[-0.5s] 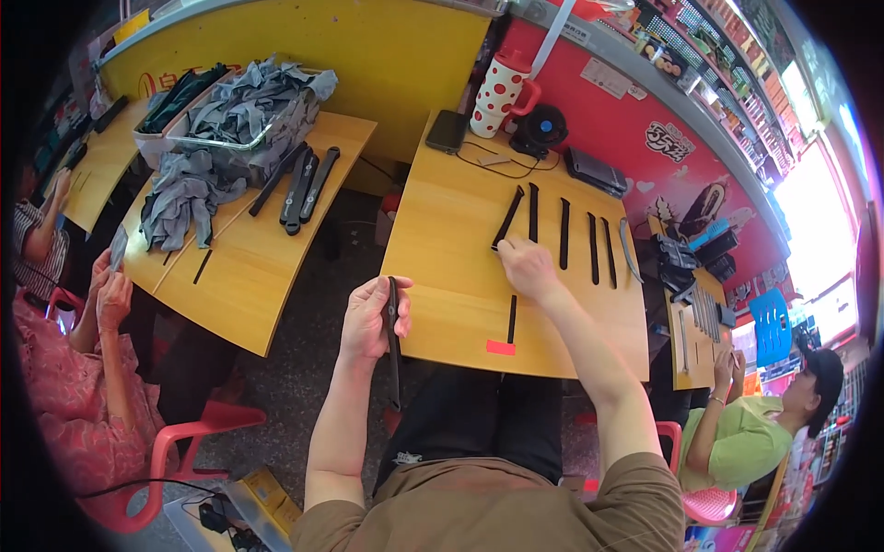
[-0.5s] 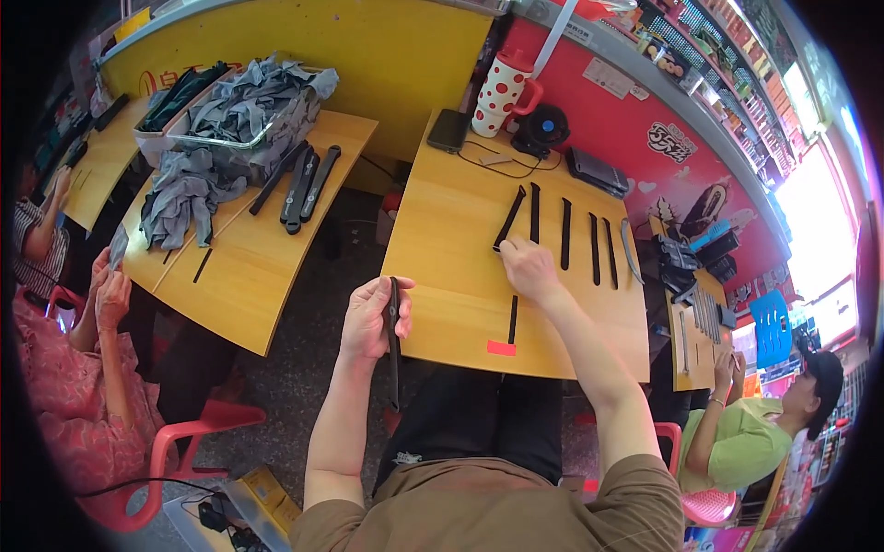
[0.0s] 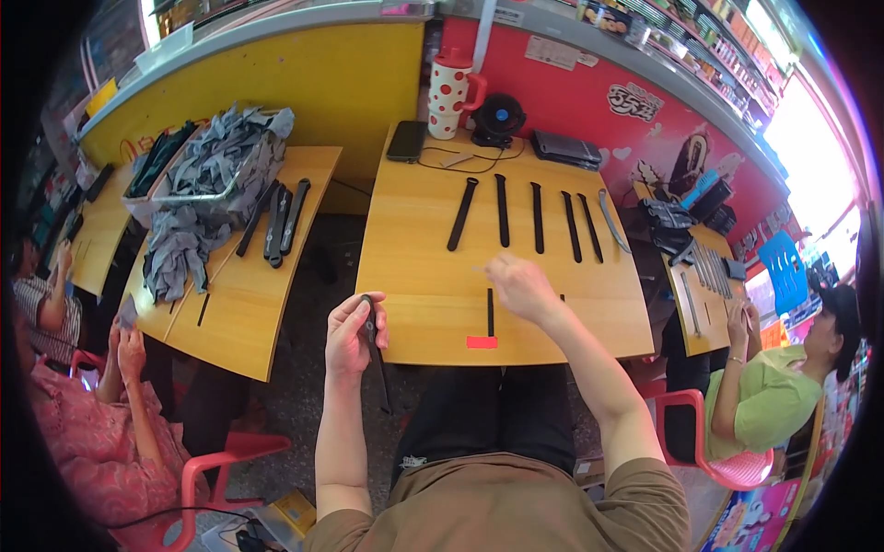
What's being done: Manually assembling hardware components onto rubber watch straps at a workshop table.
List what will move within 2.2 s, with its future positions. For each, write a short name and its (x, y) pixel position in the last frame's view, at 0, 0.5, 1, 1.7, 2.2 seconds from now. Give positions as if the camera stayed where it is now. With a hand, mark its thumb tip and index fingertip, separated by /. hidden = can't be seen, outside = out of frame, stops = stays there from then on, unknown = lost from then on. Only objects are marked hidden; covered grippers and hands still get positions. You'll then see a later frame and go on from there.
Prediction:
black rubber watch strap: (376, 353) (500, 391) (518, 402) (515, 405) (513, 410)
small thin metal pin: (481, 268) (533, 370) (543, 370) stops
left hand: (362, 299)/(382, 299) (515, 346)/(530, 352) (530, 357)/(543, 366) (528, 360)/(542, 368) (529, 365)/(542, 374)
right hand: (493, 277)/(488, 272) (542, 376)/(539, 369) (549, 378)/(548, 374) stops

